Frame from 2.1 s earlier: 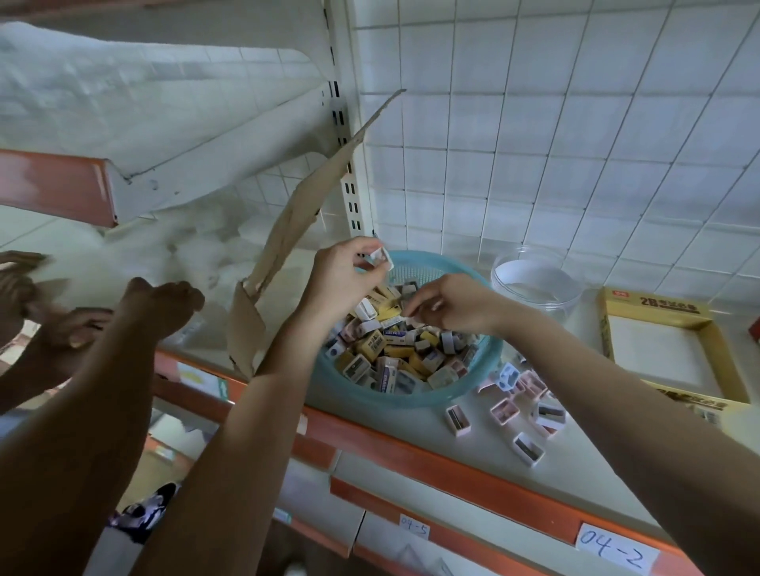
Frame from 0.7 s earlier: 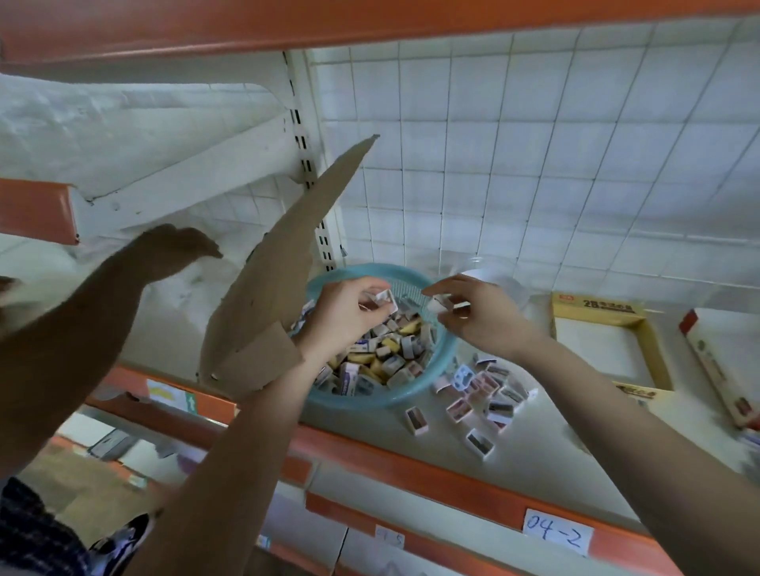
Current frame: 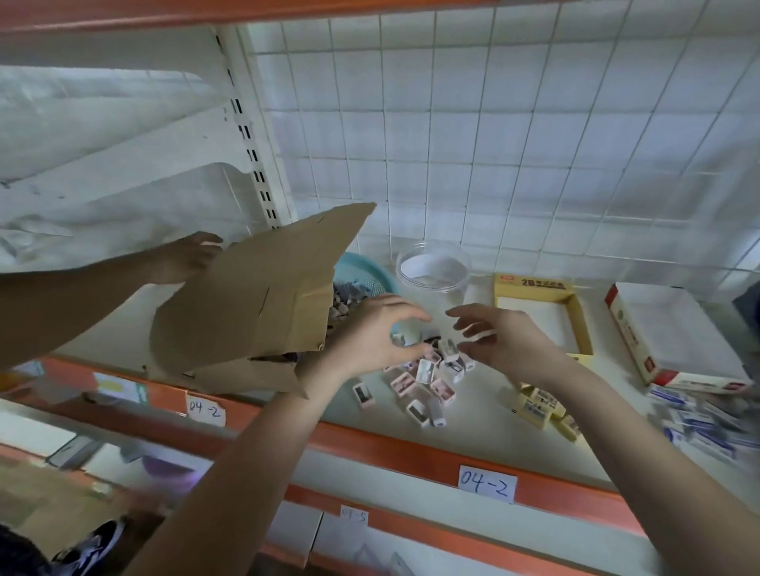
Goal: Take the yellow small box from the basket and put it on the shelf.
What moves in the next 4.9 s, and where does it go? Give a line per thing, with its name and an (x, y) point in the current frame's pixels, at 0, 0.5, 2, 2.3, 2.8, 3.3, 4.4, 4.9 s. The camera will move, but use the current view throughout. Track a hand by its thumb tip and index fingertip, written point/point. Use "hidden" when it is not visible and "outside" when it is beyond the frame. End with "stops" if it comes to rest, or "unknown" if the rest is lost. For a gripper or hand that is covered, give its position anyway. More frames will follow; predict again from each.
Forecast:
small yellow eraser box: hidden hidden (281, 285) (280, 285) (298, 275) (453, 290) hidden hidden
small yellow eraser box: hidden hidden (306, 311) (307, 310) (329, 284) (519, 301) hidden hidden
left hand: (429, 347)/(429, 317) (342, 314)/(343, 292) (295, 293)/(284, 287) (293, 290)/(285, 274) (311, 279)/(300, 265) (464, 302)/(460, 280) (512, 354)/(526, 331) (367, 327)/(370, 302)
right hand: (458, 346)/(446, 312) (388, 314)/(369, 298) (311, 306)/(301, 291) (311, 309)/(305, 298) (337, 287)/(325, 271) (511, 308)/(506, 291) (558, 349)/(546, 323) (413, 307)/(400, 289)

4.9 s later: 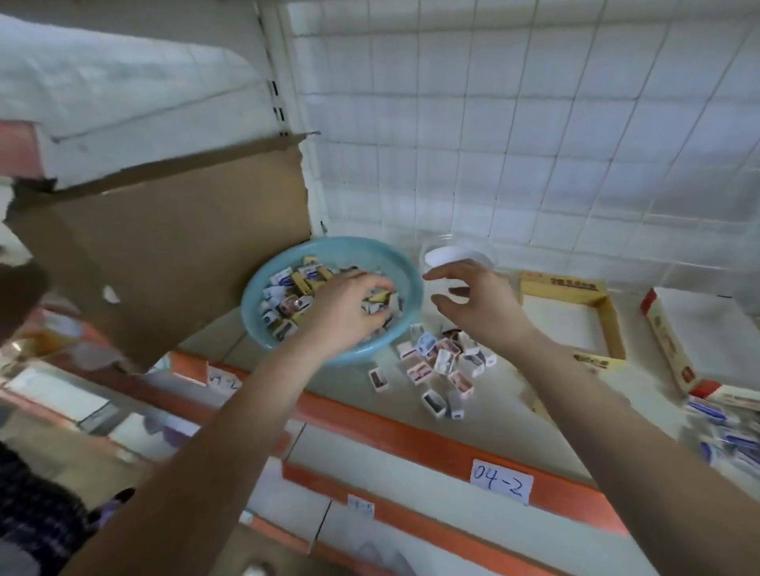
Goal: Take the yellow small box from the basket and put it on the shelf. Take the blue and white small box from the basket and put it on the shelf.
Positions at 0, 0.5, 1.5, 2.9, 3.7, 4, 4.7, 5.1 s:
small yellow eraser box: hidden hidden (297, 273) (553, 415) hidden hidden hidden hidden
small yellow eraser box: hidden hidden (330, 278) (592, 419) (581, 407) (584, 409) hidden hidden
left hand: (385, 312)/(391, 287) (301, 301)/(300, 279) (298, 277)/(298, 268) (566, 433)/(572, 402) (597, 454)/(564, 369) (583, 452)/(576, 374) (537, 372)/(515, 336) (326, 313)/(318, 293)
right hand: (434, 294)/(422, 275) (367, 293)/(353, 276) (331, 289)/(328, 264) (574, 444)/(574, 390) (584, 435)/(600, 378) (587, 428)/(607, 381) (538, 352)/(545, 329) (388, 305)/(384, 277)

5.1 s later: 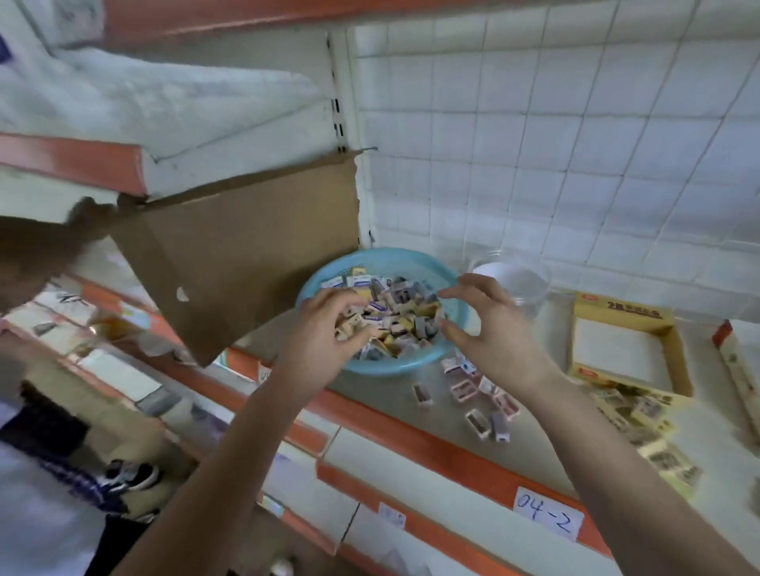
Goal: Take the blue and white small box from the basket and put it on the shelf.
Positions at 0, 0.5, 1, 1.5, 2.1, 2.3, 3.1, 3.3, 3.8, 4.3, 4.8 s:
small blue and white eraser box: hidden (331, 288) (355, 280) (351, 262) (443, 256) (555, 283) outside outside hidden hidden hidden
small blue and white eraser box: hidden hidden hidden hidden (490, 273) (625, 313) outside stops
left hand: (376, 325)/(369, 305) (335, 294)/(341, 277) (344, 282)/(358, 263) (349, 269)/(350, 255) (438, 264)/(444, 248) (545, 291)/(554, 277) outside outside (694, 414)/(721, 404) outside (711, 418)/(744, 413)
right hand: (438, 321)/(434, 293) (394, 288)/(385, 267) (377, 291)/(382, 285) (381, 278)/(383, 280) (495, 288)/(501, 276) (621, 333)/(622, 305) outside outside outside outside outside

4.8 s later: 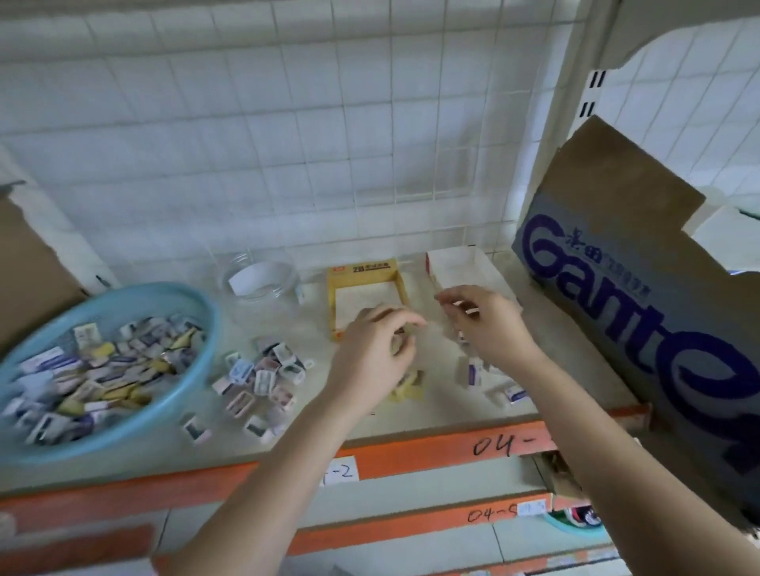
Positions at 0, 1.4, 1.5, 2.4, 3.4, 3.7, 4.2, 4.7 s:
small blue and white eraser box: hidden hidden hidden (86, 367) (226, 303) (361, 305) (479, 354) hidden
small blue and white eraser box: hidden hidden hidden (137, 332) (287, 282) (420, 289) (530, 354) hidden
left hand: (406, 335)/(421, 323) (88, 372)/(105, 356) (95, 369)/(106, 357) (94, 371)/(99, 357) (228, 318)/(215, 305) (360, 317)/(357, 307) (479, 362)/(490, 347) (470, 360)/(474, 342)
right hand: (447, 305)/(434, 296) (138, 338)/(122, 331) (136, 343)/(124, 333) (146, 330)/(136, 328) (298, 277)/(294, 275) (431, 287)/(429, 282) (534, 369)/(530, 345) (532, 359)/(517, 337)

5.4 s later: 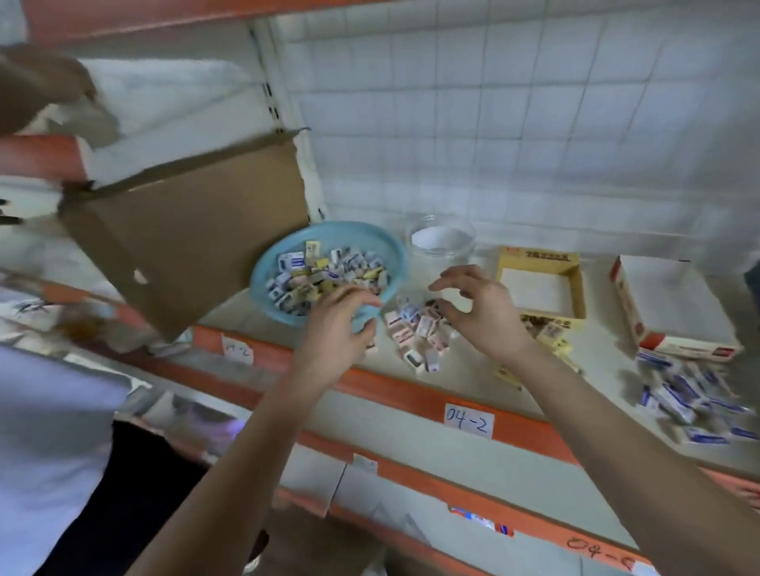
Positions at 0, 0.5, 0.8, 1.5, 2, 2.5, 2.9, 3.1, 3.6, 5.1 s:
left hand: (370, 322)/(375, 308) (303, 303)/(308, 291) (303, 282)/(307, 268) (316, 279)/(327, 266) (318, 262)/(324, 247) (320, 274)/(326, 251) (317, 265)/(321, 246) stops
right hand: (442, 305)/(429, 288) (371, 290)/(359, 279) (371, 281)/(360, 269) (358, 271)/(344, 267) (346, 254)/(348, 255) (350, 251)/(348, 246) (346, 275)/(338, 275) (345, 290)/(340, 288) (376, 255)/(356, 248) (376, 262)/(371, 267)

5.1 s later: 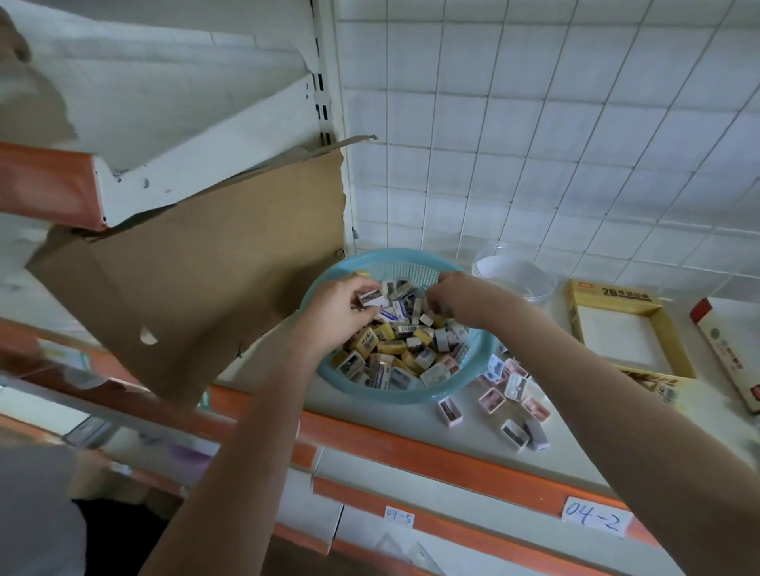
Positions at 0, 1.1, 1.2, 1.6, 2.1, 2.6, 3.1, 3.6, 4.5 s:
small white pencil sharpener: (370, 297) (528, 350) (528, 350) hidden hidden hidden hidden hidden hidden
pile of pencil sharpeners: (513, 398) (513, 398) (513, 398) (507, 393) (513, 387) (514, 380) (516, 384) (512, 395) (512, 395)
left hand: (377, 307)/(382, 280) (524, 365)/(536, 331) (529, 360)/(540, 328) (535, 434)/(515, 387) (528, 392)/(490, 332) (513, 387)/(484, 330) (515, 396)/(504, 343) (516, 431)/(517, 367) (404, 330)/(408, 310)
right hand: (444, 302)/(435, 306) (580, 349)/(564, 335) (584, 351)/(567, 339) (522, 373)/(522, 341) (522, 392)/(516, 358) (523, 389)/(529, 339) (522, 389)/(522, 345) (474, 328)/(467, 286) (431, 331)/(418, 325)

